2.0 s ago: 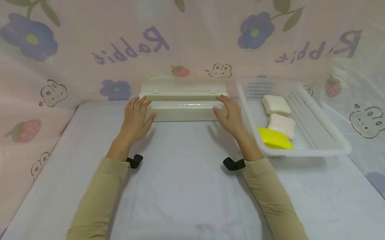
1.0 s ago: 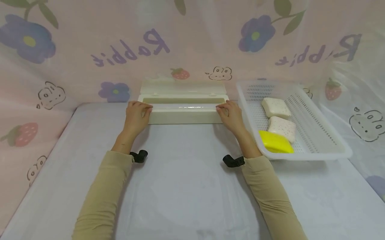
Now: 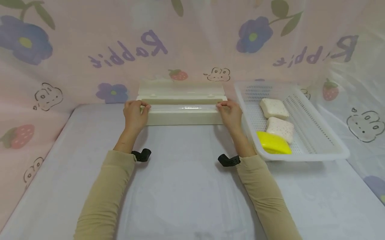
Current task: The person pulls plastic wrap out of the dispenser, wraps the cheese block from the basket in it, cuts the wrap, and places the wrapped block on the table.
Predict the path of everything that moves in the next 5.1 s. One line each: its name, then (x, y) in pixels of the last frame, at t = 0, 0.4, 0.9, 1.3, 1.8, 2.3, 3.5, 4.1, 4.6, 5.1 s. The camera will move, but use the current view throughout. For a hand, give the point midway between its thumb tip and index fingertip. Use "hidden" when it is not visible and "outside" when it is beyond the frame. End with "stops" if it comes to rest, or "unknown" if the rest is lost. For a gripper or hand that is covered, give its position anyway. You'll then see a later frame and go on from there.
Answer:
clear plastic wrap sheet: (183, 107) (183, 104) (184, 104) (184, 103) (186, 100) (184, 96) (186, 90) (187, 88) (187, 95) (187, 104)
left hand: (149, 106) (148, 101) (147, 98) (146, 95) (145, 90) (140, 83) (132, 68) (123, 61) (122, 79) (126, 96)
right hand: (220, 105) (222, 100) (224, 97) (226, 94) (231, 89) (234, 81) (249, 63) (259, 59) (260, 74) (256, 93)

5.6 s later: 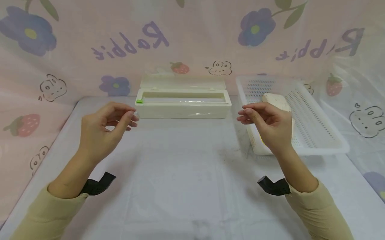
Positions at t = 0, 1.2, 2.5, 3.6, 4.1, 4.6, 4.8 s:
clear plastic wrap sheet: (186, 108) (184, 134) (184, 140) stops
left hand: (134, 114) (138, 162) (140, 183) (139, 171) (144, 164) stops
right hand: (247, 110) (234, 158) (230, 175) (230, 174) (230, 172) (236, 164) (243, 153)

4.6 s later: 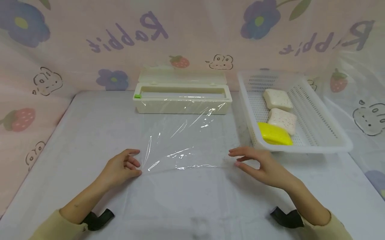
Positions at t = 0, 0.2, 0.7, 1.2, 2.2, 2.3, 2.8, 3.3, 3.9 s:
yellow cheese block: (275, 134) (275, 134) (275, 134) (275, 134) (277, 124) (276, 121) (261, 105) (225, 113) (195, 131)
right hand: (237, 162) (244, 151) (273, 117) (272, 128) (283, 119) (283, 116) (268, 103) (230, 112) (197, 133)

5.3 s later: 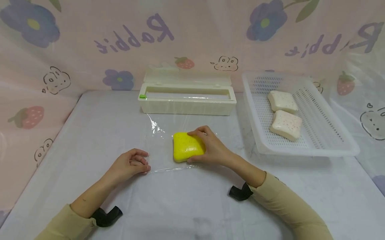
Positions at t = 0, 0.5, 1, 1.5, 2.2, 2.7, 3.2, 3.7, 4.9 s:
left hand: (150, 163) (149, 166) (148, 176) (147, 175) (149, 163) (150, 158) (161, 170) (158, 167) (169, 151)
right hand: (189, 148) (212, 161) (221, 170) (222, 167) (224, 161) (223, 157) (220, 162) (221, 162) (205, 156)

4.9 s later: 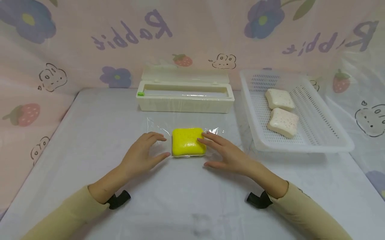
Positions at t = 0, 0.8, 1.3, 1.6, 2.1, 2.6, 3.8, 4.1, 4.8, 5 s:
clear plastic wrap sheet: (186, 132) (187, 130) (187, 122) (187, 119) (187, 117) stops
yellow cheese block: (188, 142) (189, 140) (188, 128) (188, 123) (188, 117) stops
left hand: (168, 149) (179, 145) (178, 127) (177, 118) (176, 110) (176, 105) (157, 106) (155, 107) (140, 106) (140, 99)
right hand: (204, 153) (201, 144) (201, 125) (201, 116) (204, 113) (203, 113) (219, 104) (220, 103) (226, 98) (218, 94)

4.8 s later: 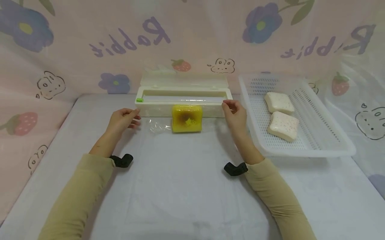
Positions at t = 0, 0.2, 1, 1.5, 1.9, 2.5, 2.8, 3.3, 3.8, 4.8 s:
green cutter slider: (140, 100) (140, 100) (140, 100) (140, 100) (140, 101) (141, 100) (142, 100) (144, 101) (158, 101) (183, 101)
left hand: (139, 111) (139, 105) (141, 102) stops
right hand: (225, 102) (218, 98) (180, 91) (153, 92) (141, 98) (142, 100) (144, 101) (147, 100) (159, 101) (186, 101)

